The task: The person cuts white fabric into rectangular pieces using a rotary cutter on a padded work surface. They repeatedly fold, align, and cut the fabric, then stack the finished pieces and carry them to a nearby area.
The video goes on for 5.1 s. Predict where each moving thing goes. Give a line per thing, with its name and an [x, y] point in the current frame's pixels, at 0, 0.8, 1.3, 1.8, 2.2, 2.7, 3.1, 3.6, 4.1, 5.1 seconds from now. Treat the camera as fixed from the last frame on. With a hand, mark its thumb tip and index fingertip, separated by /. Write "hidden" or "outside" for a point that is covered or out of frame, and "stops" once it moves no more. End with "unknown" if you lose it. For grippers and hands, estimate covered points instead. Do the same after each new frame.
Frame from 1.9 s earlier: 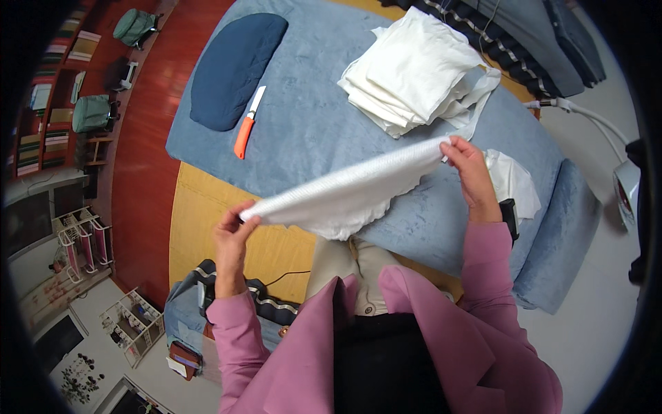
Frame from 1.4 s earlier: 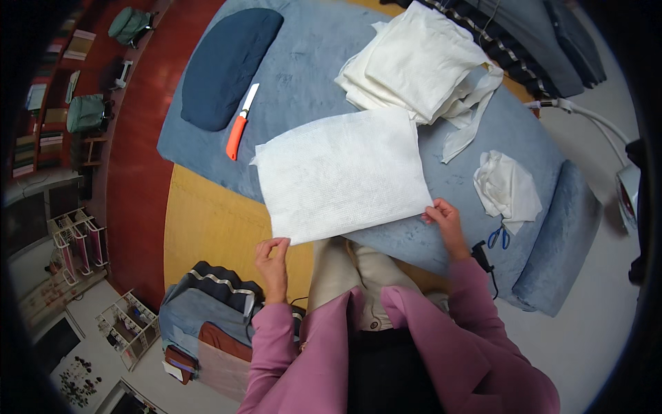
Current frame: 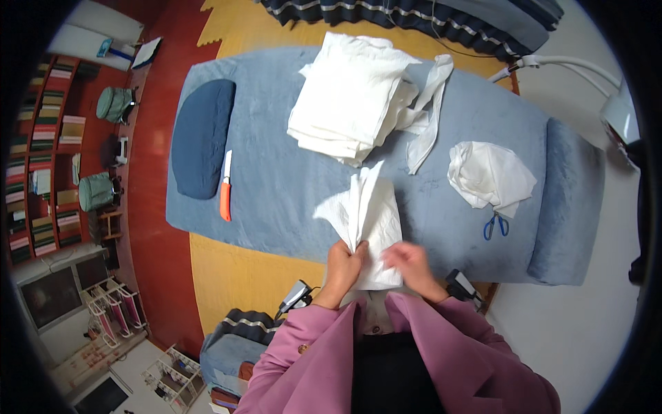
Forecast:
white rectangular fabric piece: [369, 219] [348, 72] hidden hidden hidden hidden hidden hidden hidden hidden
long white fabric sheet: [490, 176] [490, 176] [495, 171] [499, 212] [443, 260] [440, 229] [406, 228] [407, 231] [406, 257] [210, 329]
left hand: [371, 241]/[365, 238] [349, 118]/[350, 92] [393, 195]/[391, 177] [449, 251]/[449, 248] [318, 227]/[330, 212] [238, 250]/[223, 246] [289, 270]/[295, 257] [361, 226]/[352, 215] [338, 251]/[338, 252] [76, 334]/[82, 323]
right hand: [389, 251]/[388, 251] [413, 181]/[417, 178] [455, 187]/[461, 179] [472, 264]/[488, 227] [502, 248]/[500, 236] [540, 241]/[540, 240] [486, 235]/[486, 228] [408, 252]/[407, 256] [468, 271]/[455, 247] [301, 349]/[285, 321]

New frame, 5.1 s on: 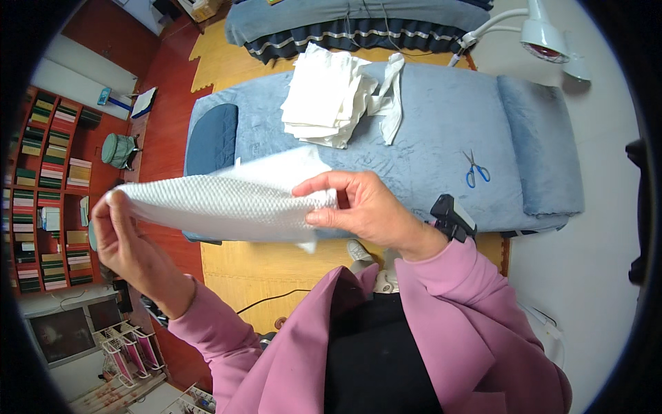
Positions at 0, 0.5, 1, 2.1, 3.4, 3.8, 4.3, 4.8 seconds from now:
long white fabric sheet: [238, 199] [339, 190] [494, 127] [353, 190] [344, 184] stops
orange utility knife: [246, 174] [246, 174] [246, 174] [238, 174] [299, 257] [297, 252] [300, 254] [292, 246]
left hand: [113, 194]/[123, 190] [334, 110]/[332, 113] [474, 58]/[466, 41] [251, 192]/[239, 183] [316, 268]/[307, 271] [314, 262]/[306, 269] [319, 262]/[313, 269] [312, 255]/[305, 261]
right hand: [313, 214]/[297, 192] [397, 187]/[393, 194] [555, 138]/[557, 137] [349, 236]/[348, 226] [337, 213]/[337, 212] [305, 216]/[304, 205] [313, 237]/[308, 232] [305, 231]/[301, 199]

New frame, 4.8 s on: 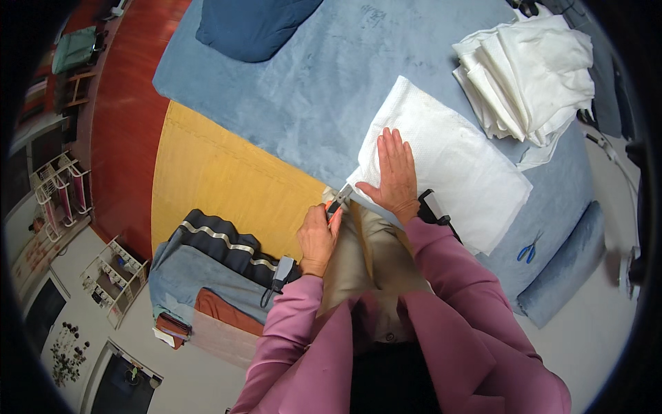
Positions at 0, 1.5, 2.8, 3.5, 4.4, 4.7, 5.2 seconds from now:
orange utility knife: [334, 207] [319, 222] [319, 181] [333, 196] [329, 171] [338, 181] [358, 180]
left hand: [340, 212]/[325, 212] [320, 229]/[307, 225] [321, 191]/[308, 186] [335, 201]/[322, 197] [331, 180]/[316, 176] [342, 190]/[326, 188] [359, 186]/[343, 185]
right hand: [356, 182]/[382, 137] [370, 192]/[371, 190] [356, 184]/[393, 141] [367, 185]/[399, 143] [368, 170]/[403, 131] [379, 167]/[388, 154] [392, 160]/[411, 136]

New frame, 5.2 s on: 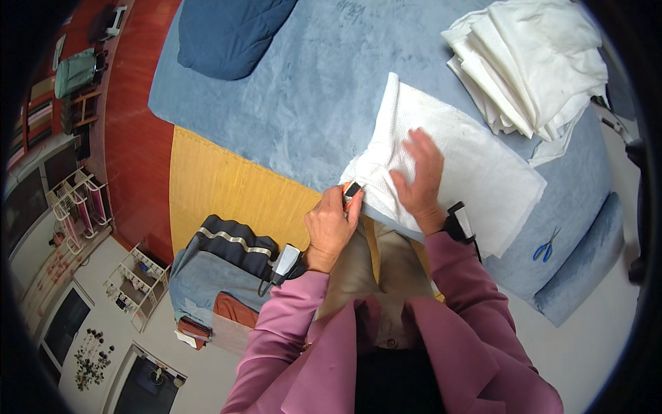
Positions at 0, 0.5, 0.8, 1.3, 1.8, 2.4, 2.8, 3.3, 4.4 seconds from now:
long white fabric sheet: [455, 168] [459, 164] [459, 163] [461, 161] [457, 160] [472, 157] [470, 154] [472, 152] [471, 148]
orange utility knife: [352, 190] [338, 189] [354, 184] [350, 183] [345, 157] [347, 150] [327, 136] [353, 133] [356, 128]
left hand: [358, 193]/[341, 193] [345, 195]/[329, 195] [360, 190]/[343, 190] [359, 188]/[343, 185] [349, 165]/[333, 161] [351, 158]/[335, 156] [337, 145]/[318, 144] [354, 142]/[336, 141] [359, 137]/[339, 140]
right hand: [390, 165]/[407, 138] [383, 158]/[416, 118] [383, 161]/[417, 119] [381, 162]/[416, 119] [376, 164]/[414, 119] stops

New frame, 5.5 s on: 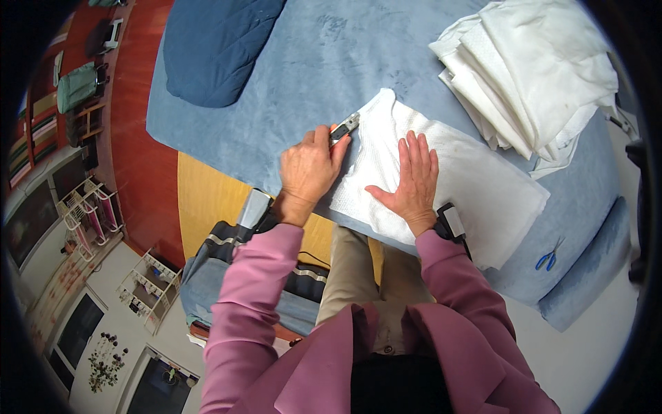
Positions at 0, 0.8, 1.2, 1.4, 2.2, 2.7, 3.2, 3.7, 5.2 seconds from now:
long white fabric sheet: [452, 182] [455, 177] [458, 207] [458, 207] [458, 207] [458, 207] [458, 207] [458, 207] [439, 191]
white rectangular fabric piece: hidden hidden hidden hidden [477, 174] [452, 191] [463, 215] [479, 209] [494, 38]
orange utility knife: [340, 131] [251, 52] [271, 88] stops
left hand: [345, 138]/[325, 137] [264, 69]/[246, 80] [295, 117]/[274, 112] [349, 190]/[335, 182] [466, 246]/[473, 234] [457, 202]/[444, 193] [487, 254]/[489, 236] [447, 258]/[463, 246] [358, 184]/[343, 165]
right hand: [368, 185]/[403, 139] [368, 188]/[398, 142] [368, 185]/[397, 139] [379, 186]/[403, 148] [471, 236]/[460, 225] [502, 217]/[502, 220] [526, 230]/[524, 216] [547, 253]/[556, 241] [499, 208]/[500, 206]

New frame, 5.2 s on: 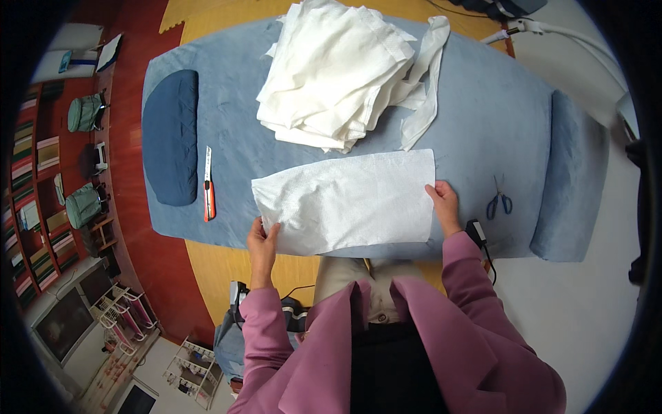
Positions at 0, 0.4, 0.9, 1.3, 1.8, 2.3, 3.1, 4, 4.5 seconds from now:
long white fabric sheet: [346, 202] [377, 192] [382, 198] [394, 211] [345, 69] [332, 58] hidden hidden hidden
narrow white fabric strip: [424, 85] [424, 85] [424, 85] [424, 85] [424, 85] [428, 83] [435, 143] [469, 166] [469, 166]
stack of white fabric pieces: [331, 79] [331, 79] [331, 79] [331, 79] [331, 79] [331, 79] [328, 81] [357, 217] [290, 260]
left hand: [281, 222]/[270, 213] [403, 217]/[387, 185] [344, 201]/[330, 191] [364, 242]/[359, 224] [301, 98]/[291, 98] [354, 86]/[340, 59] [303, 79]/[300, 80] [340, 236]/[337, 213] [297, 299]/[267, 271]
right hand: [425, 188]/[428, 185] [428, 203]/[424, 201] [413, 197]/[413, 191] [439, 216]/[440, 198] [415, 123]/[432, 103] [422, 102]/[448, 106] [449, 190]/[451, 178] [416, 195]/[389, 194] [315, 260]/[306, 224]

